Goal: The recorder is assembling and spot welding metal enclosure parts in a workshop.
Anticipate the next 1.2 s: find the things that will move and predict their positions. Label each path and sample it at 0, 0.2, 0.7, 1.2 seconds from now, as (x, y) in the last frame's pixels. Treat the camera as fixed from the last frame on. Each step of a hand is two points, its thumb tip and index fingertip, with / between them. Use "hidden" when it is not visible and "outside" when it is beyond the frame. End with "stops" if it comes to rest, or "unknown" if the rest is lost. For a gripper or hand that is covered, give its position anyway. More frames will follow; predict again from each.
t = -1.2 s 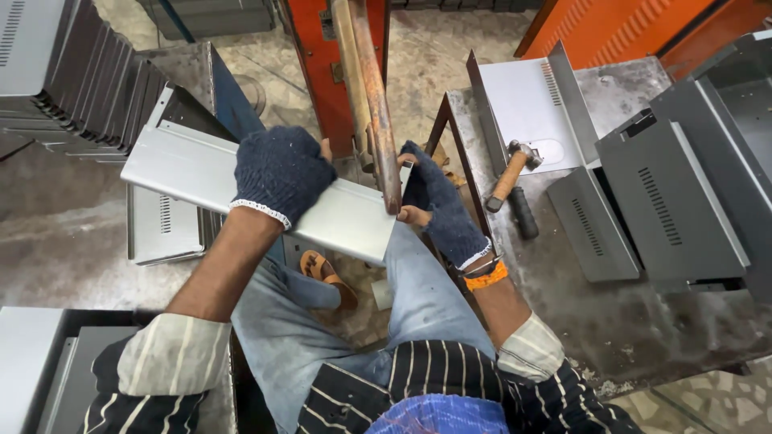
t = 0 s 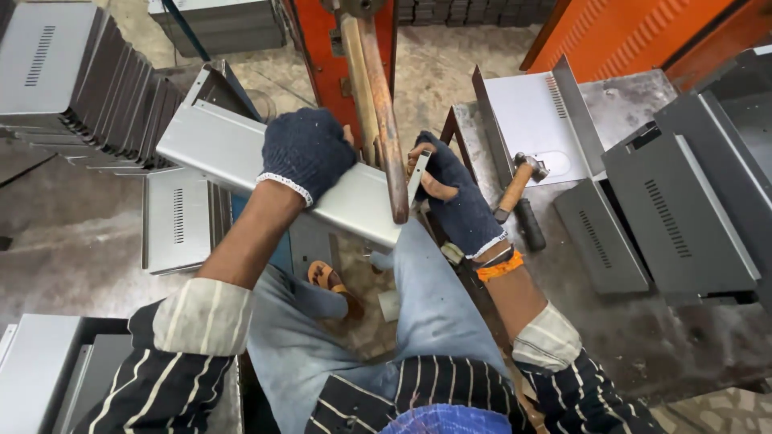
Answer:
folded silver sheet metal enclosure panel: (289, 171) (294, 170) (288, 181) (328, 299)
left hand: (349, 134)/(331, 143) (354, 133)/(338, 142) (353, 154)/(334, 162) (387, 239)/(366, 262)
right hand: (420, 177)/(415, 148) (421, 173)/(416, 143) (419, 200)/(426, 156) (487, 282)/(459, 204)

